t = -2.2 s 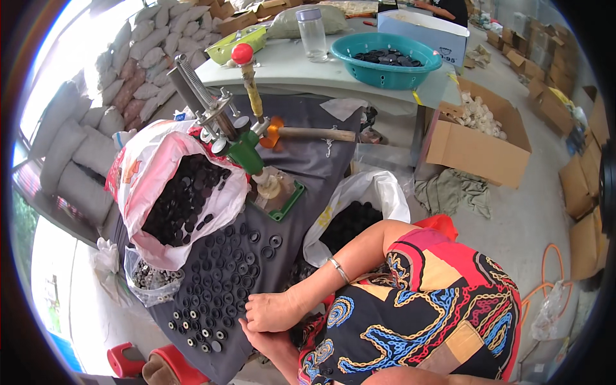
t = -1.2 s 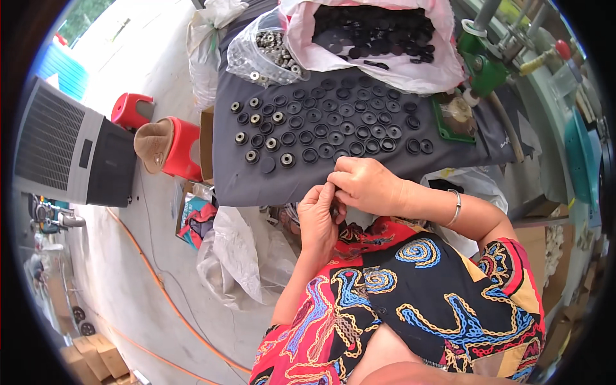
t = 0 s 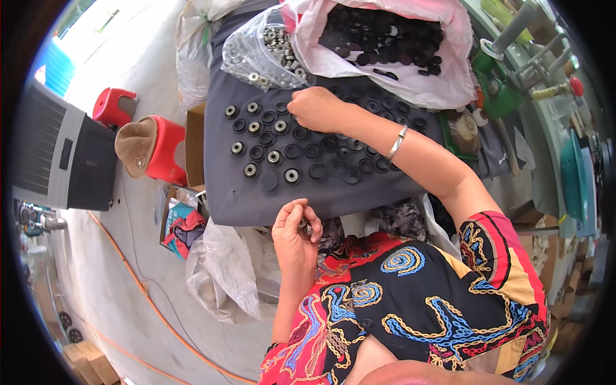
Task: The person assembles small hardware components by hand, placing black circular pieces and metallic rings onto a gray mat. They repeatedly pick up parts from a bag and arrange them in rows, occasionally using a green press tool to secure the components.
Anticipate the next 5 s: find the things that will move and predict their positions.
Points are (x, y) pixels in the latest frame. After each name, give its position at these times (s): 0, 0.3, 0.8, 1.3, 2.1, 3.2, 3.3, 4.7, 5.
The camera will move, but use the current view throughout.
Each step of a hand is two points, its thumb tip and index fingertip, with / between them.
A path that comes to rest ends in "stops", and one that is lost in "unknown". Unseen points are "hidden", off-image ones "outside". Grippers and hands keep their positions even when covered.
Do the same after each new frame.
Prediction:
handful of metal rings: (304, 227) (292, 218) (358, 201) hidden hidden (319, 227) (319, 227) (327, 228) (322, 227)
left hand: (295, 205)/(303, 202) (292, 196)/(299, 194) (350, 176)/(364, 179) (356, 175)/(376, 180) (364, 185)/(381, 191) (303, 202)/(319, 198) (303, 201)/(319, 198) (297, 203)/(322, 196) (290, 203)/(315, 195)
right hand: (301, 117)/(301, 114) (292, 123)/(293, 122) (574, 155)/(580, 146) (371, 215)/(376, 206) (367, 210)/(368, 200) (323, 122)/(316, 117) (323, 123)/(317, 117) (339, 170)/(334, 162) (339, 163)/(334, 158)

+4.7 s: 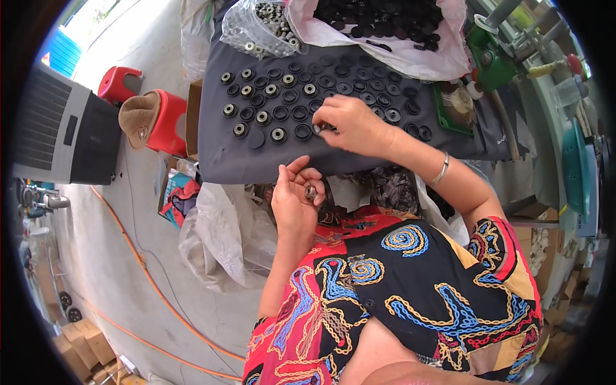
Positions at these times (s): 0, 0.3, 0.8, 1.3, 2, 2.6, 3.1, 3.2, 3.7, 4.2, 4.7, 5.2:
handful of metal rings: (311, 193) (306, 191) (311, 184) (308, 187) (304, 191) (310, 175) (315, 175) hidden hidden hidden hidden hidden
small metal ring: hidden hidden hidden hidden hidden hidden hidden hidden (296, 160) (334, 55) (336, 58) hidden
left hand: (282, 166)/(307, 160) (275, 166)/(300, 159) (279, 162)/(303, 155) (296, 162)/(316, 152) (275, 165)/(298, 159) (274, 154)/(299, 146) (281, 155)/(307, 141) (280, 155)/(304, 139) (257, 164)/(281, 132) (203, 151)/(210, 136) (221, 144)/(219, 137) (224, 146)/(222, 139)
right hand: (324, 134)/(320, 126) (327, 129)/(323, 124) (320, 154)/(319, 148) (328, 194)/(322, 185) (322, 69)/(318, 64) (313, 101)/(307, 91) (323, 179)/(319, 173) (318, 178)/(315, 172) (312, 178)/(309, 168) (337, 60)/(329, 52) (342, 62)/(334, 53) (338, 52)/(331, 46)

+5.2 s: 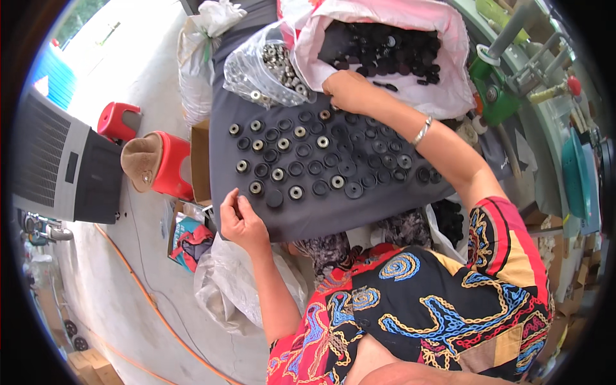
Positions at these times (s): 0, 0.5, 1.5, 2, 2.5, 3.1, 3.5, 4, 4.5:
handful of metal rings: hidden hidden hidden hidden (322, 148) hidden hidden hidden (362, 224)
left hand: (239, 197)/(236, 191) (245, 195)/(243, 189) (247, 186)/(244, 183) (245, 185)/(243, 182) (270, 188)/(284, 173) (349, 188)/(359, 182) (353, 191)/(363, 189) (361, 193)/(372, 192) (359, 196)/(369, 204)
right hand: (334, 100)/(328, 93) (249, 67)/(254, 60) (255, 64)/(259, 55) (271, 40)/(273, 43) (308, 134)/(314, 135) (346, 225)/(355, 219) (355, 222)/(365, 217) (354, 225)/(364, 221) (376, 201)/(382, 198)

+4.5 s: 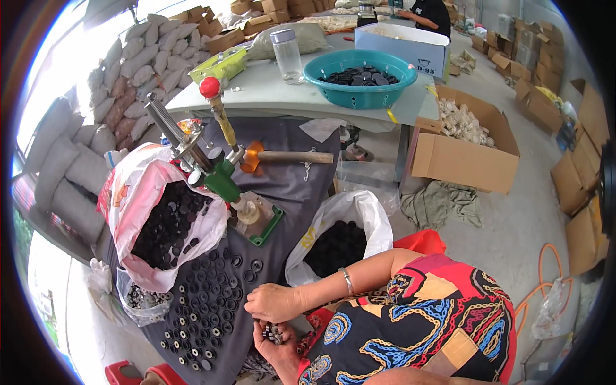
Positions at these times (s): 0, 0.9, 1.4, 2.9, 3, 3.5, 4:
handful of metal rings: (272, 334) (286, 339) (281, 344) (266, 351) (268, 347) (273, 342) (278, 335)
small metal ring: hidden hidden (261, 340) (224, 329) stops
left hand: (251, 322)/(260, 321) (265, 329)/(272, 327) (260, 335)/(266, 333) (243, 342)/(249, 336) (246, 334)/(255, 327) (251, 325)/(260, 317) (259, 320)/(263, 320)
right hand: (256, 318)/(259, 312) (276, 328)/(272, 325) (270, 334)/(266, 331) (267, 348)/(264, 341) (276, 347)/(273, 340) (278, 340)/(275, 336) (269, 323)/(266, 318)

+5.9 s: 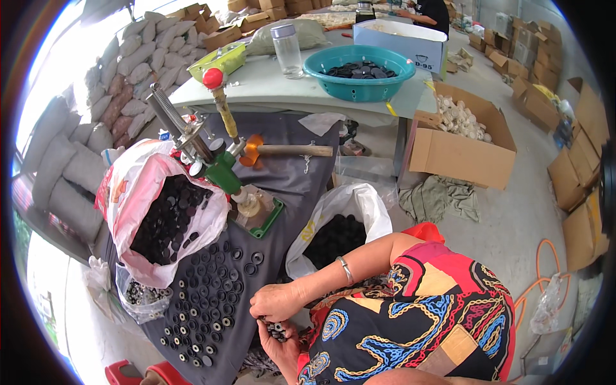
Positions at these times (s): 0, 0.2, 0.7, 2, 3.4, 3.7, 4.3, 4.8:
handful of metal rings: (276, 330) (276, 330) (276, 329) (295, 307) hidden (280, 325) (285, 316) (285, 317)
left hand: (255, 320)/(264, 319) (256, 320)/(265, 319) (255, 317)/(264, 317) (278, 290)/(289, 290) (259, 324)/(267, 321) (264, 314)/(272, 310) (269, 303)/(278, 302) (268, 304)/(277, 303)
right hand: (269, 320)/(265, 316) (268, 320)/(265, 316) (268, 318)/(266, 314) (292, 292)/(287, 287) outside outside (267, 311)/(262, 308) (279, 303)/(274, 298)

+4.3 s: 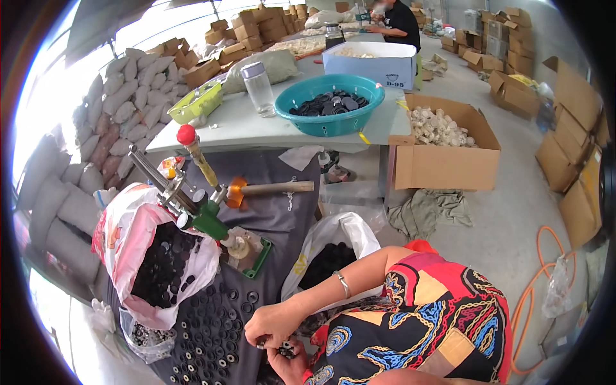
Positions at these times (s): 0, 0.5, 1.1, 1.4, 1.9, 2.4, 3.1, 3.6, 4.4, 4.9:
handful of metal rings: (287, 349) (287, 350) (286, 358) (284, 361) (283, 354) (285, 358) (283, 360) (283, 359) (303, 332) (304, 323)
left hand: (270, 338)/(278, 336) (268, 340)/(277, 338) (266, 349)/(274, 346) (264, 351)/(273, 348) (268, 349)/(277, 346) (264, 351)/(272, 347) (262, 354)/(270, 349) (262, 353)/(270, 349) (288, 319)/(300, 323) (293, 307)/(305, 315)
right hand: (267, 347)/(262, 344) (279, 338)/(273, 334) (278, 347)/(273, 344) (277, 350)/(271, 347) (267, 356)/(256, 349) (274, 350)/(272, 346) (273, 351)/(269, 348) (273, 351)/(270, 348) (310, 328)/(315, 331) (302, 326)/(302, 330)

